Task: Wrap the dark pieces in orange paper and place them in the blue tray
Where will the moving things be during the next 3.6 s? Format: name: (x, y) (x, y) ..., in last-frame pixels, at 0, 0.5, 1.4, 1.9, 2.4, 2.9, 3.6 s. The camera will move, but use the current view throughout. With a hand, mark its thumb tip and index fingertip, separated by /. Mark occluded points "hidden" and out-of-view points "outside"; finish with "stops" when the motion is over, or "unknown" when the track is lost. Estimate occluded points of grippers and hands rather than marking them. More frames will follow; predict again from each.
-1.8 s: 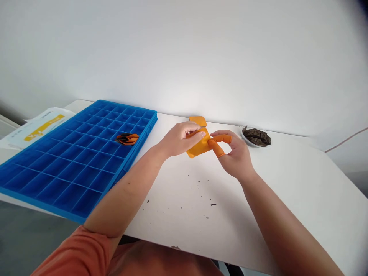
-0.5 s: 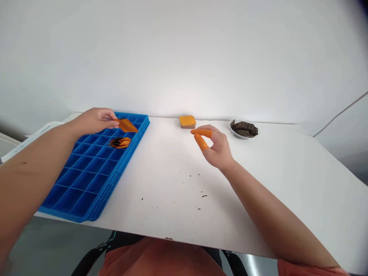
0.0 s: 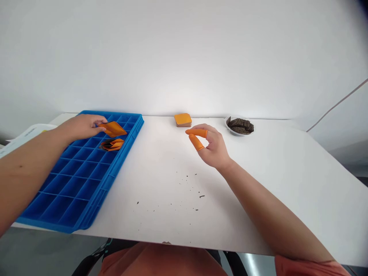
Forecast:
orange paper packet: (113, 129) (117, 131) (119, 134) (117, 132) (109, 141) (100, 152) (93, 149)
left hand: (114, 130)/(106, 127) (114, 130)/(117, 130) (111, 136)/(124, 131) (118, 137)/(120, 137) unknown
right hand: (191, 135)/(185, 135) (190, 137)/(187, 139) (190, 138)/(186, 139) (189, 139)/(186, 139) (188, 139)/(184, 140) (187, 141)/(183, 142) (186, 142)/(181, 143)

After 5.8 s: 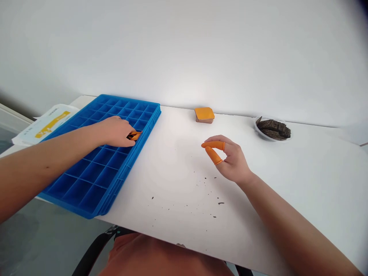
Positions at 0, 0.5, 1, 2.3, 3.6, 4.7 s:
orange paper wrapper: hidden hidden hidden hidden (204, 112) (230, 104)
left hand: (136, 144)/(128, 141) (140, 134)/(135, 131) (142, 137)/(131, 143) (140, 149)/(138, 142) (204, 125)/(198, 106) (227, 127)/(229, 89)
right hand: (208, 149)/(202, 148) (207, 150)/(201, 149) (207, 150)/(202, 148) (209, 149)/(203, 149) (250, 125)/(245, 114) (249, 124)/(254, 104)

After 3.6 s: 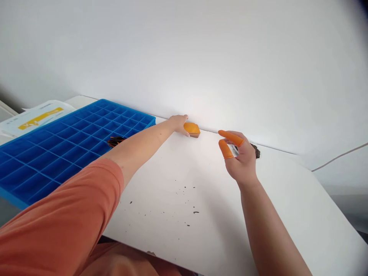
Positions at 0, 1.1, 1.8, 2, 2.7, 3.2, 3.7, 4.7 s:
orange paper wrapper: (191, 126) (206, 124) (205, 132) (208, 137) (208, 139) (207, 143) (202, 136) (198, 138)
left hand: (190, 138)/(188, 120) (204, 142)/(206, 112) (199, 147)/(206, 112) (200, 150)/(211, 115) (205, 134)/(210, 127) (210, 167)/(218, 124) (204, 158)/(208, 125) (201, 157)/(208, 131)
right hand: (221, 142)/(218, 133) (220, 141)/(226, 126) (221, 144)/(226, 123) (219, 139)/(219, 130) (214, 140)/(207, 136) (211, 143)/(204, 142) (209, 149)/(224, 124) (210, 150)/(204, 141)

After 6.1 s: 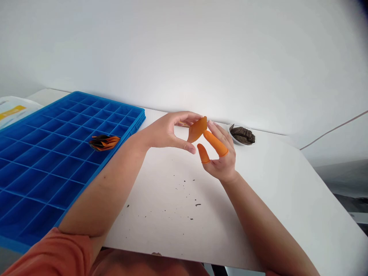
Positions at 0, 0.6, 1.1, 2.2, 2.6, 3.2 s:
orange paper wrapper: (197, 130) (196, 132) (197, 134) (195, 144) (200, 141) (208, 137)
orange paper wrapper: hidden hidden hidden hidden (194, 138) (186, 130)
left hand: (195, 152)/(207, 120) (194, 153)/(205, 122) (193, 157)/(206, 127) (201, 152)/(209, 135) (200, 141)/(205, 125) (190, 120)/(196, 126)
right hand: (202, 145)/(206, 131) (206, 146)/(206, 136) (202, 146)/(198, 139) (187, 156)/(205, 127) unknown

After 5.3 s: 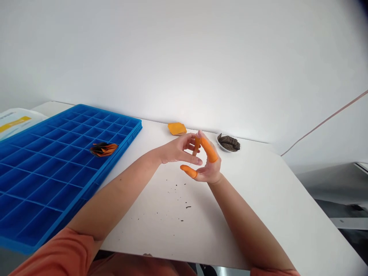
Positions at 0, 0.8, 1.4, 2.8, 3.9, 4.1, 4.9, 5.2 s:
orange paper wrapper: (197, 145) (183, 147) (182, 144) (183, 150) (181, 150) stops
left hand: (204, 163)/(204, 147) (193, 169)/(202, 142) (191, 172)/(200, 142) (196, 182)/(200, 153) (193, 173)/(193, 154) (192, 173)/(192, 154) (191, 169)/(192, 149) (190, 170)/(193, 149)
right hand: (184, 164)/(204, 138) (184, 171)/(191, 140) (184, 175)/(189, 143) (184, 190)/(194, 147) (188, 184)/(186, 147) (185, 181)/(190, 145) (186, 176)/(189, 146) (185, 173)/(186, 147)

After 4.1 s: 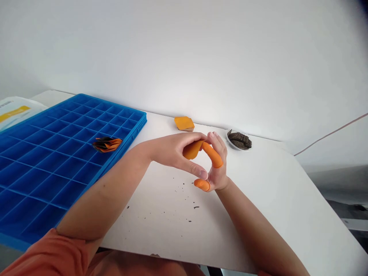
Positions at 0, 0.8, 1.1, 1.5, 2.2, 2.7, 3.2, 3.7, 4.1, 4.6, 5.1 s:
left hand: (208, 179)/(205, 155) (205, 173)/(205, 148) (203, 173)/(204, 148) (203, 170)/(206, 142) (203, 170)/(208, 143) (206, 177)/(206, 151) (216, 166)/(209, 154) (217, 171)/(208, 157) (212, 179)/(207, 159) (210, 178)/(208, 156) (209, 178)/(207, 157)
right hand: (196, 184)/(204, 145) (198, 179)/(203, 146) (196, 175)/(199, 147) (200, 176)/(200, 149) (199, 175)/(203, 149) (193, 167)/(195, 148) (196, 157)/(201, 143) (199, 162)/(202, 147) (201, 170)/(203, 148) (203, 160)/(206, 153) (202, 160)/(202, 155)

